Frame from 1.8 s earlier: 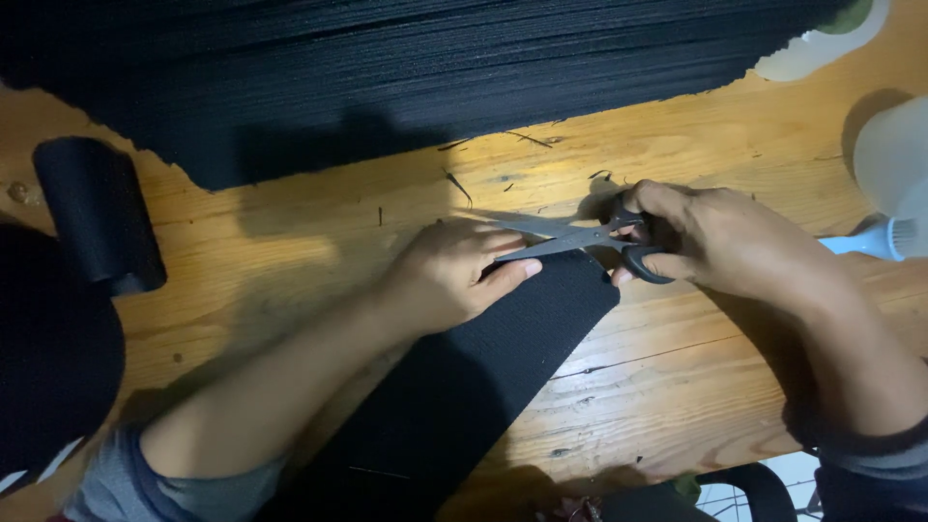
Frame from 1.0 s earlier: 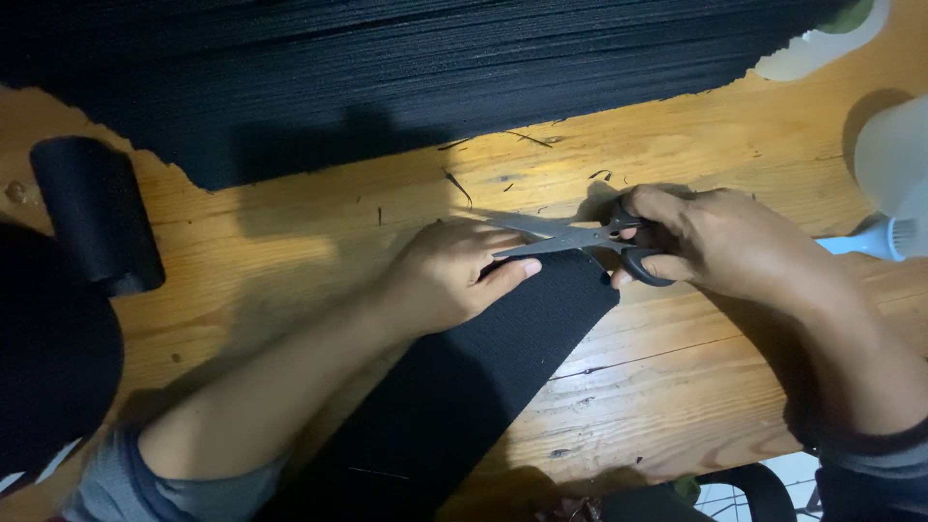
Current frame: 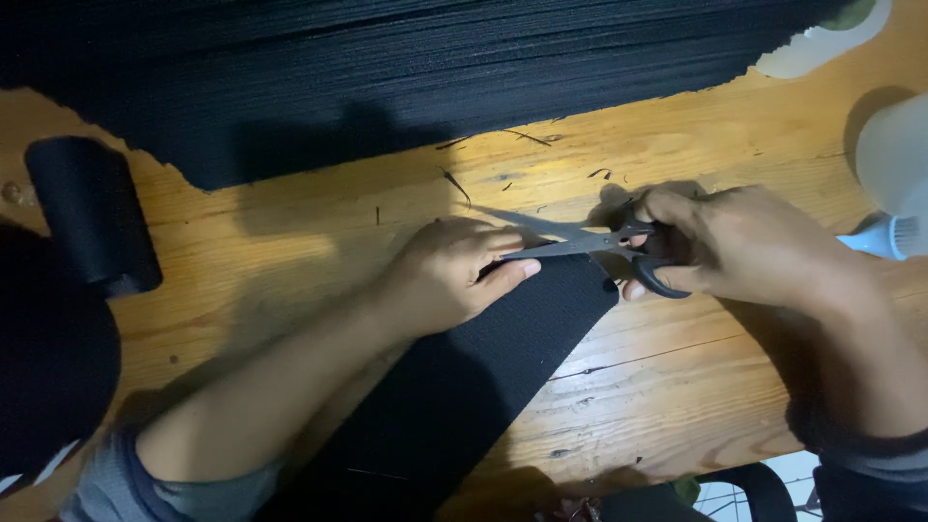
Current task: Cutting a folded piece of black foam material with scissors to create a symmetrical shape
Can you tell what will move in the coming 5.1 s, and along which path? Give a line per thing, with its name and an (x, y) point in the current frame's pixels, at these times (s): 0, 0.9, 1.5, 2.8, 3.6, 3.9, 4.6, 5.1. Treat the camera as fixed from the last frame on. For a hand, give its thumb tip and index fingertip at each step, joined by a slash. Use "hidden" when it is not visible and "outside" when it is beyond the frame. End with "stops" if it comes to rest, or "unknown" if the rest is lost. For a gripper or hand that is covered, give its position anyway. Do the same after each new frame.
black-handled scissors: (602, 241) (599, 240) (595, 235) (608, 220) (608, 240) stops
left hand: (535, 266)/(550, 241) (534, 266)/(547, 237) (534, 262)/(533, 258) (535, 265)/(493, 273) (534, 266)/(546, 243) (534, 266)/(539, 249) (534, 266)/(546, 238) (535, 267)/(541, 241)
right hand: (666, 281)/(666, 234) (656, 275)/(655, 229) (647, 275)/(658, 231) (667, 258)/(663, 220) (660, 280)/(658, 228) (662, 274)/(662, 232) (661, 273)/(663, 233) (657, 282)/(658, 233)

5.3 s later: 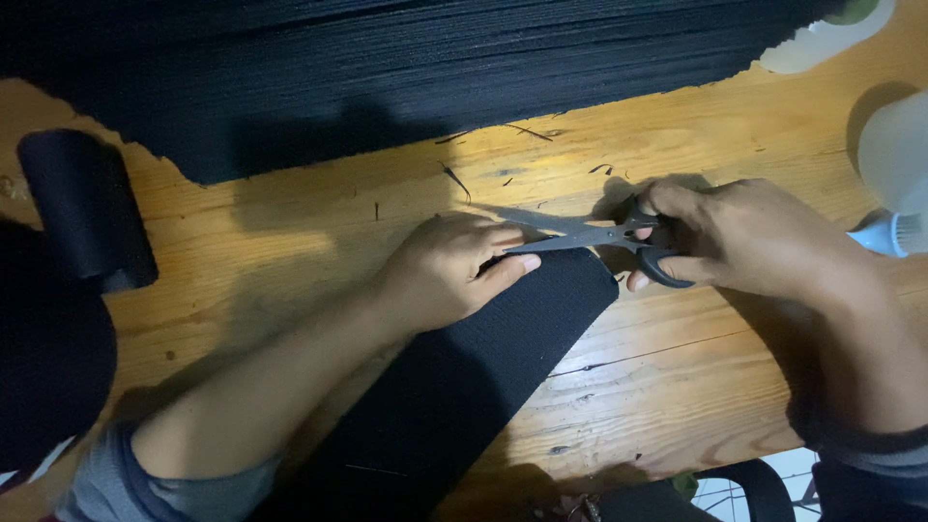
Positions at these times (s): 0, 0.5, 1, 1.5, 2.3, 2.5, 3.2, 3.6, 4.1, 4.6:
black-handled scissors: (609, 235) (608, 236) (605, 234) (605, 235) (607, 232) (622, 221) (628, 217) (622, 237) stops
left hand: (536, 263)/(549, 240) (535, 263)/(546, 240) (534, 264)/(549, 237) (535, 262)/(541, 240) (534, 261)/(534, 249) (533, 262)/(497, 269) (534, 261)/(498, 270) (537, 262)/(512, 268) (532, 265)/(531, 238) (532, 266)/(512, 269)
right hand: (649, 280)/(665, 232) (664, 273)/(659, 224) (657, 272)/(660, 226) (661, 271)/(661, 227) (661, 266)/(661, 231) (668, 254)/(657, 250) (684, 256)/(680, 228) (673, 280)/(677, 245) (682, 270)/(681, 227) (682, 272)/(704, 224)

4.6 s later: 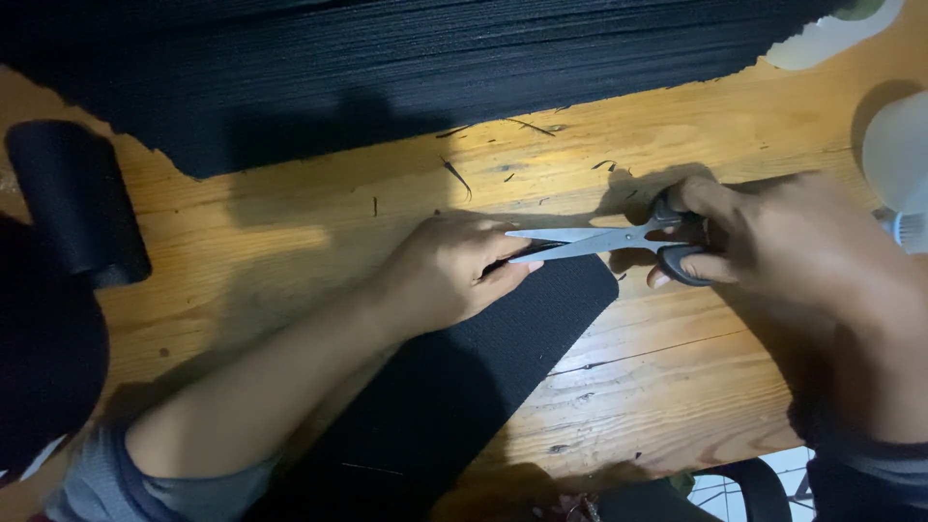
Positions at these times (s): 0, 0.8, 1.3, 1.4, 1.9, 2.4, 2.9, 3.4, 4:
right hand: (684, 270)/(707, 222) (685, 271)/(700, 220) (691, 266)/(696, 217) (683, 273)/(690, 226) (688, 278)/(694, 217) (685, 281)/(690, 221) (685, 278)/(688, 227) (681, 272)/(690, 229) (683, 251)/(698, 206)

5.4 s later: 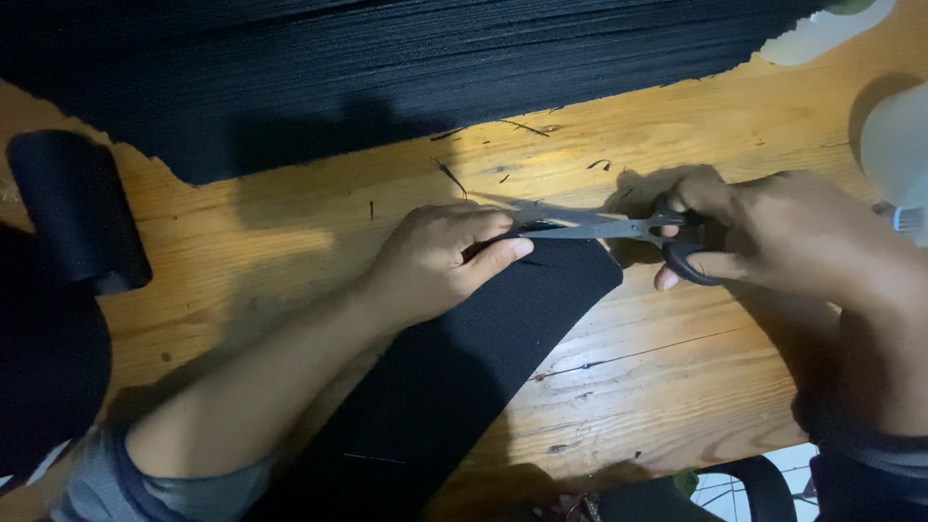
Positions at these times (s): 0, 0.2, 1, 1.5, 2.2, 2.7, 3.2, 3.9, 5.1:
black-handled scissors: (632, 228) (631, 228) (634, 210) (635, 212) (643, 188) (645, 184) (667, 152) (680, 158) (620, 201)
long folded black foam strip: (436, 374) (437, 374) (437, 372) (435, 372) (434, 372) (433, 372) (443, 367) (433, 361) (404, 346)
left hand: (527, 245)/(480, 259) (528, 244)/(475, 256) (528, 244)/(467, 255) (523, 239)/(463, 254) (520, 236)/(454, 244) (521, 236)/(456, 243) (517, 233)/(466, 248) (489, 197)/(456, 224) (431, 156)/(420, 168)
right hand: (675, 286)/(682, 218) (683, 274)/(687, 219) (685, 238)/(699, 200) (690, 245)/(704, 196) (676, 244)/(705, 194) (681, 227)/(719, 188) (697, 182)/(745, 142) (654, 234)/(675, 199) (579, 274)/(594, 252)

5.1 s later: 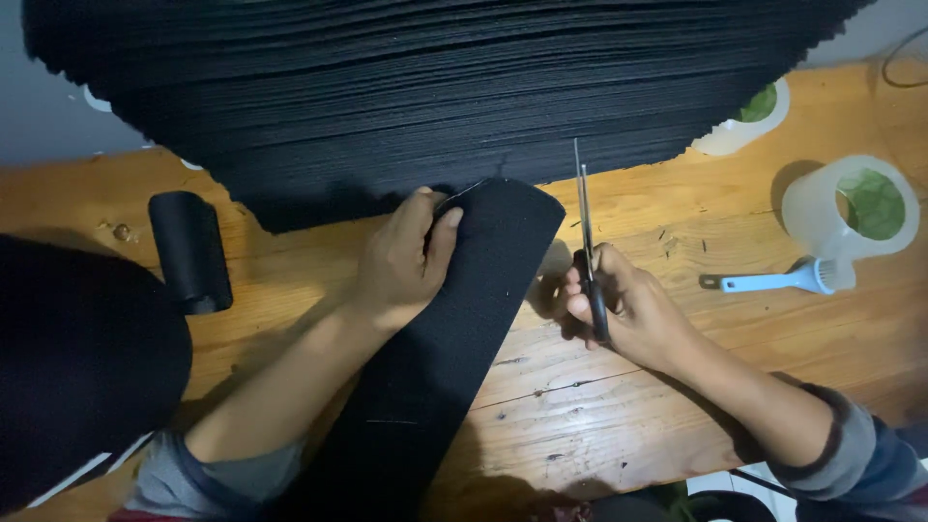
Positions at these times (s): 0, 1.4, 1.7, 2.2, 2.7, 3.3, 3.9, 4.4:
black-handled scissors: (589, 246) (574, 249) (573, 246) (573, 244) (573, 241) (568, 241) (567, 240) (573, 232)
right hand: (561, 300)/(573, 285) (554, 296)/(563, 295) (553, 293)/(562, 292) (551, 296)/(559, 292) (550, 295)/(560, 292) (539, 290)/(559, 276) (546, 280)/(570, 271) (547, 284)/(560, 275)

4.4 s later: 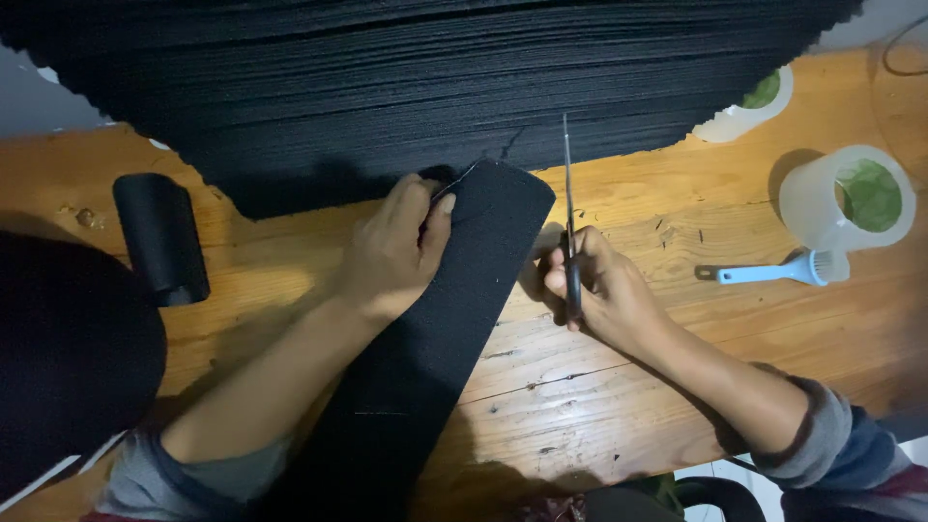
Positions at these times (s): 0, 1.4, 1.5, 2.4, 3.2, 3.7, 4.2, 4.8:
black-handled scissors: (570, 220) (569, 236) (569, 236) (623, 229) (601, 205) (571, 226) (576, 223) (649, 207)
long folded black foam strip: (422, 341) (430, 338) (430, 338) (438, 349) (429, 352) (431, 368) (451, 377) (451, 380)
left hand: (461, 202)/(443, 213) (456, 192)/(461, 201) (457, 195)/(457, 211) (484, 218)/(462, 241) (478, 219)/(460, 238) (497, 236)/(494, 223) (518, 243)/(507, 246) (508, 249)/(511, 245)
right hand: (543, 275)/(556, 265) (551, 291)/(558, 287) (554, 293)/(560, 288) (564, 261)/(578, 236) (584, 240)/(610, 224) (551, 270)/(571, 250) (571, 266)/(582, 244) (694, 236)/(714, 208)

